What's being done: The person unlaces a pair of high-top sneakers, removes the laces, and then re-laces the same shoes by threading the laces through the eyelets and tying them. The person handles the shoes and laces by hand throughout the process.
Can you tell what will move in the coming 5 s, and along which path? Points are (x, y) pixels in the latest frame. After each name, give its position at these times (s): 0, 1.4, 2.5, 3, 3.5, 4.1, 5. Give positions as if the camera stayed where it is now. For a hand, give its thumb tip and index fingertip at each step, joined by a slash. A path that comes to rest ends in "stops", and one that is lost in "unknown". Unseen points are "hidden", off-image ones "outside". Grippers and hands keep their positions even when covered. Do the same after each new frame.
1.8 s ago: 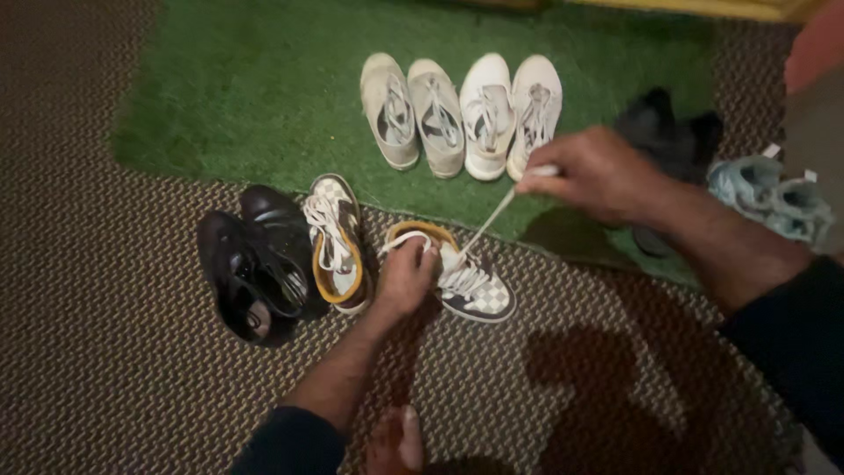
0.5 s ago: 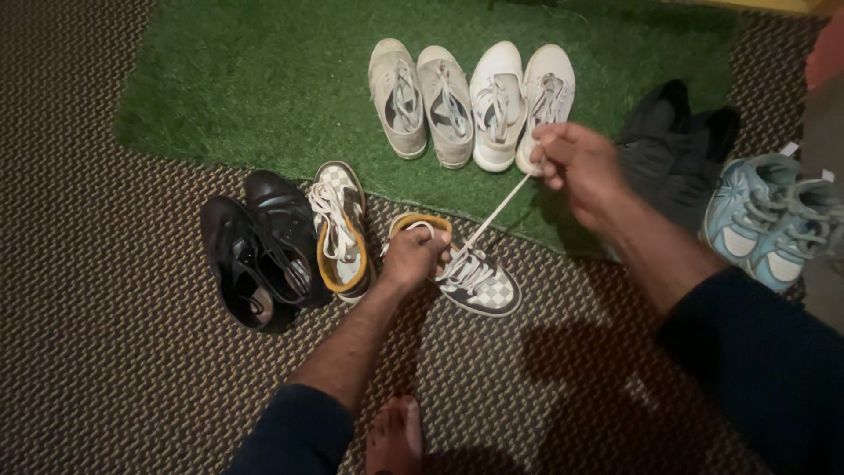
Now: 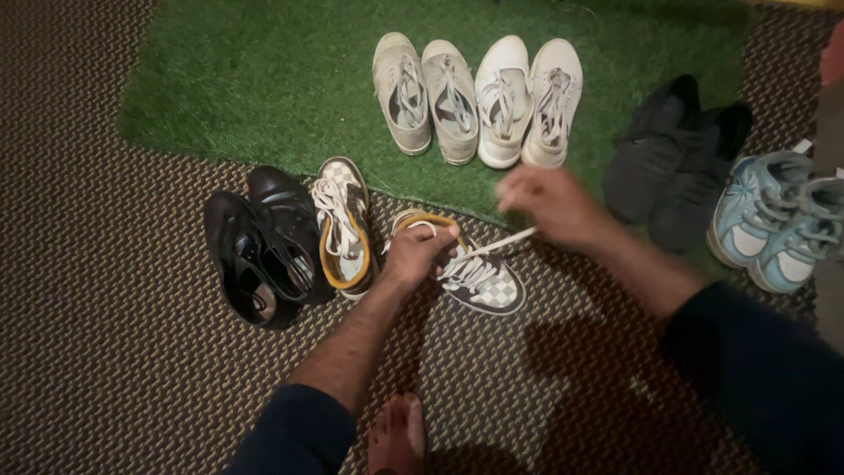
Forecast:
white shoelace: (472, 260) (467, 263) (469, 261) (457, 244) (450, 228) (458, 246) (456, 270)
left hand: (456, 228)/(452, 249) (455, 235)/(455, 242) (456, 239)/(453, 237) (395, 208)/(403, 212) (332, 138)/(341, 143) (431, 202)/(432, 210) (431, 267)/(432, 257)
right hand: (509, 197)/(503, 194) (469, 238)/(471, 232) (464, 218)/(455, 218) (484, 223)/(457, 219) (495, 231)/(456, 214) (438, 192)/(432, 191) (443, 259)/(443, 257)

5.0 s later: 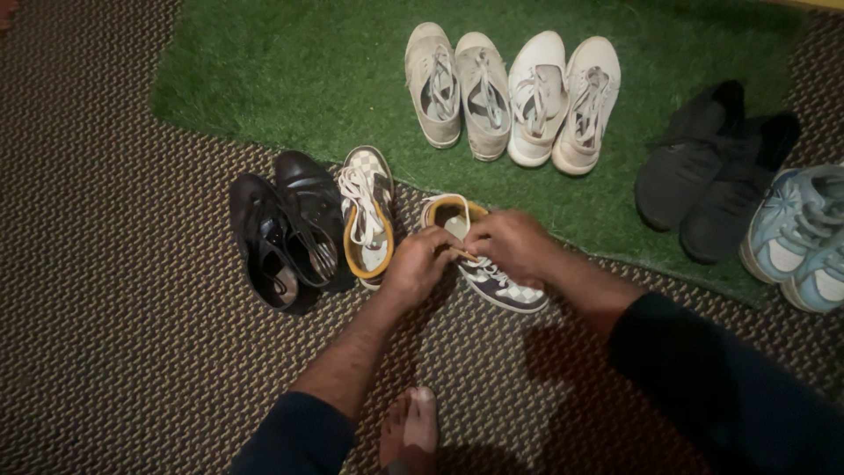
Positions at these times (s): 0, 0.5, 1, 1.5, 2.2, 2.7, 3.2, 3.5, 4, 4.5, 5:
white shoelace: (480, 261) (480, 258) (492, 244) (488, 241) (478, 242) (470, 254) (473, 256) (482, 254) (487, 257) (495, 253) (496, 246)
left hand: (455, 256)/(457, 247) (457, 252)/(454, 247) (468, 233)/(466, 226) (463, 226)/(465, 211) (444, 237)/(452, 221) (450, 236)/(448, 224) (461, 257)/(457, 244) (459, 267)/(455, 257) (462, 261)/(454, 261) (479, 240)/(487, 220) (482, 227)/(481, 223)
right hand: (468, 249)/(468, 247) (475, 244)/(476, 254) (485, 228)/(486, 236) (480, 246)/(479, 230) (442, 267)/(438, 270) (383, 360)/(392, 351) (487, 224)/(447, 219) (488, 225)/(479, 216) (502, 220)/(489, 215) (536, 199)/(524, 203) (572, 182)/(553, 156)

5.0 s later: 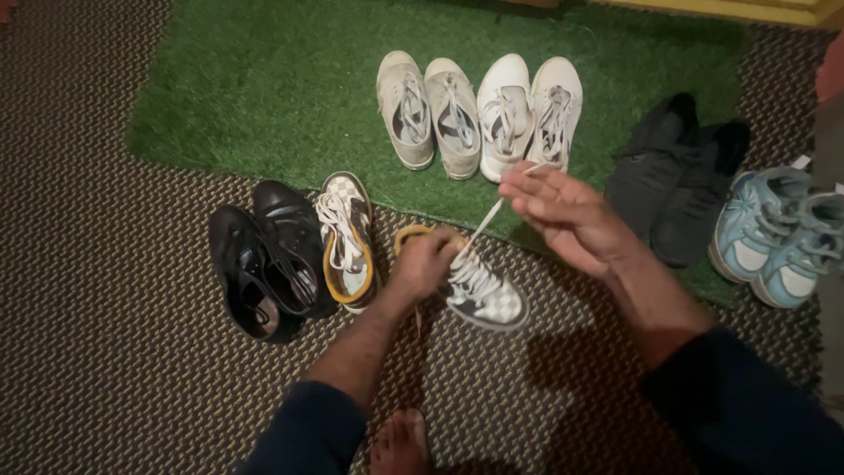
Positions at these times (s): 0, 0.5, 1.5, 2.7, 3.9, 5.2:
checkered sneaker with yellow collar: (467, 280) (454, 257) (452, 260) (459, 268) (466, 278) (465, 281)
white shoelace: (470, 263) (453, 253) (449, 256) (461, 265) (469, 259) (469, 275)
left hand: (459, 244)/(458, 240) (441, 226)/(438, 228) (441, 239)/(441, 235) (444, 247)/(444, 245) (449, 254)/(450, 238) (456, 290)/(451, 286)
right hand: (535, 197)/(518, 172) (453, 250)/(452, 257) (452, 245)/(450, 254) (455, 236)/(459, 241) (506, 159)/(506, 143) (477, 281)/(483, 261)

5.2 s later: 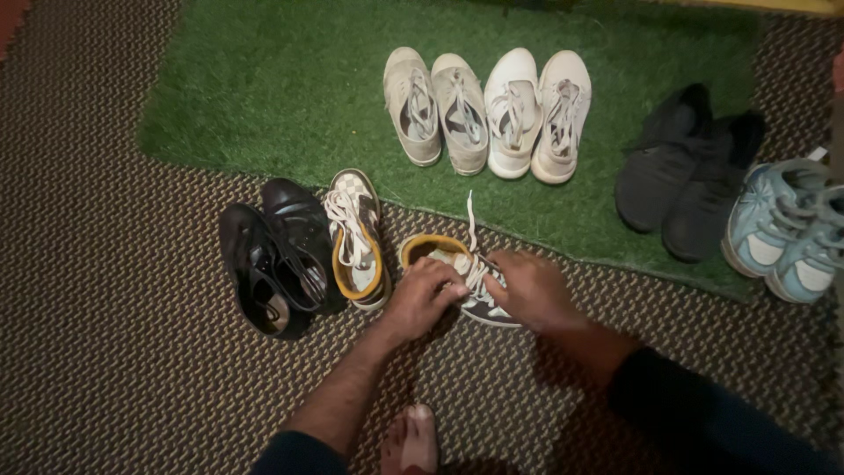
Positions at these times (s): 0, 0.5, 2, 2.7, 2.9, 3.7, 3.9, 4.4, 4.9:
checkered sneaker with yellow collar: (472, 280) (481, 255) (481, 257) (478, 264) stops
white shoelace: (476, 273) (487, 250) (485, 252) (459, 241) (472, 244) (484, 245) stops
left hand: (463, 289)/(458, 285) (468, 255)/(466, 253) (463, 231)/(471, 217) (457, 219)/(470, 226) (452, 218)/(460, 219) (468, 244)/(482, 224) (467, 223)/(470, 224) (455, 221)/(460, 233) (472, 210)/(471, 212)
right hand: (484, 279)/(490, 259) (507, 245)/(513, 241) (491, 204)/(486, 198) (450, 254)/(444, 251) (477, 234)/(469, 237) (480, 216)/(479, 228) (488, 202)/(487, 197) (503, 220)/(501, 217) (507, 200)/(502, 189)

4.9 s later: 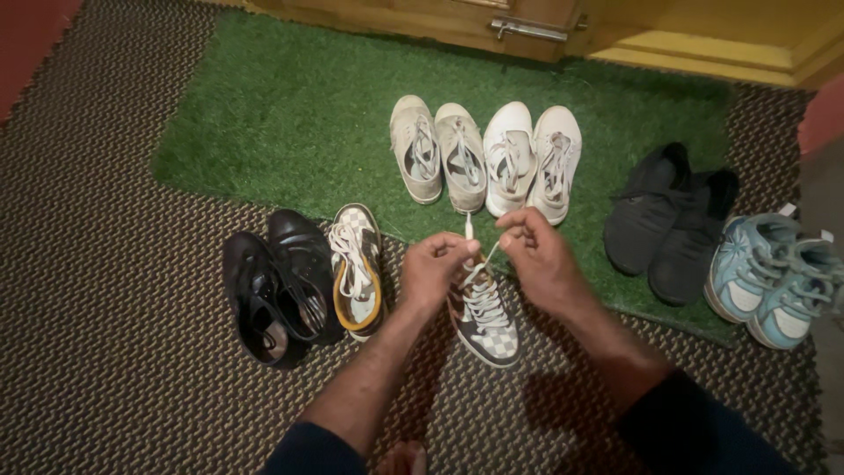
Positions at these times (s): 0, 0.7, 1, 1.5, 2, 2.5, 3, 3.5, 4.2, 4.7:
checkered sneaker with yellow collar: (481, 303) (481, 303) (481, 303) (481, 303) (481, 303) (481, 303) (481, 303) (482, 294) (571, 296) outside
white shoelace: (480, 278) (486, 277) (484, 273) (483, 278) (486, 284) (483, 278) (480, 275) (494, 284) (546, 248) (746, 272)
left hand: (473, 245)/(472, 247) (483, 257)/(480, 259) (477, 254)/(482, 268) (473, 265)/(471, 260) (473, 267)/(481, 247) (479, 261)/(472, 257) (460, 269)/(454, 270) (489, 263)/(473, 277) (525, 212)/(527, 224) (666, 309)/(694, 260)
right hand: (507, 237)/(502, 227) (481, 245)/(482, 233) (493, 249)/(490, 252) (494, 271)/(491, 270) (488, 249)/(479, 244) (493, 261)/(491, 258) (506, 256)/(503, 251) (488, 307)/(505, 277) (589, 270)/(601, 225) outside

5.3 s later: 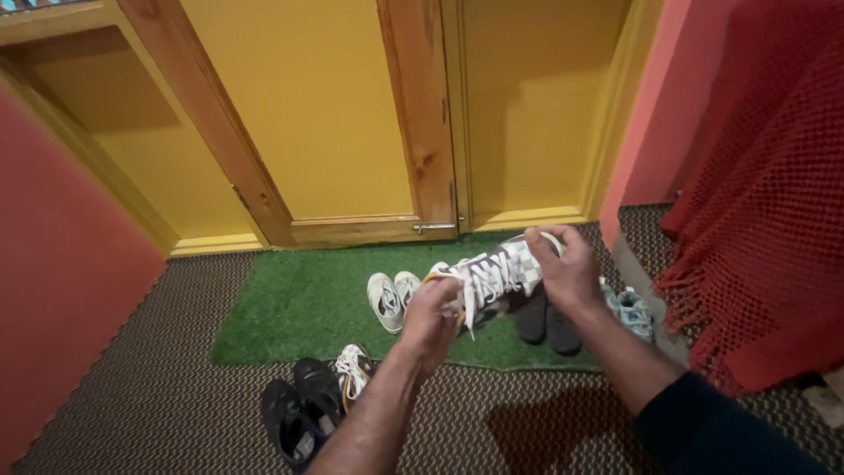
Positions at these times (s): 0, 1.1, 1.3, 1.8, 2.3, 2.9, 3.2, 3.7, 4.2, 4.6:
checkered sneaker with yellow collar: (492, 281) (509, 282) (495, 277) (479, 287) (465, 292) (465, 276) (473, 272) (464, 276) (464, 292) (472, 316)
white shoelace: (483, 280) (497, 285) (482, 276) (467, 284) (462, 288) (458, 273) (464, 272) (459, 274) (460, 279) (465, 307)
left hand: (457, 287)/(463, 289) (475, 288)/(480, 293) (462, 275)/(467, 270) (452, 296)/(452, 276) (448, 286)/(445, 282) (457, 283)/(454, 267) (456, 275)/(452, 272) (446, 273)/(444, 268) (460, 276)/(461, 277) (452, 281)/(464, 294)
right hand: (528, 235)/(537, 234) (537, 235)/(555, 224) (522, 242)/(543, 231) (523, 253)/(533, 258) (511, 263)/(525, 263) (468, 284)/(482, 277) (471, 289)/(476, 282) (477, 287)/(476, 276) (476, 283)/(479, 296) (478, 307)/(480, 318)

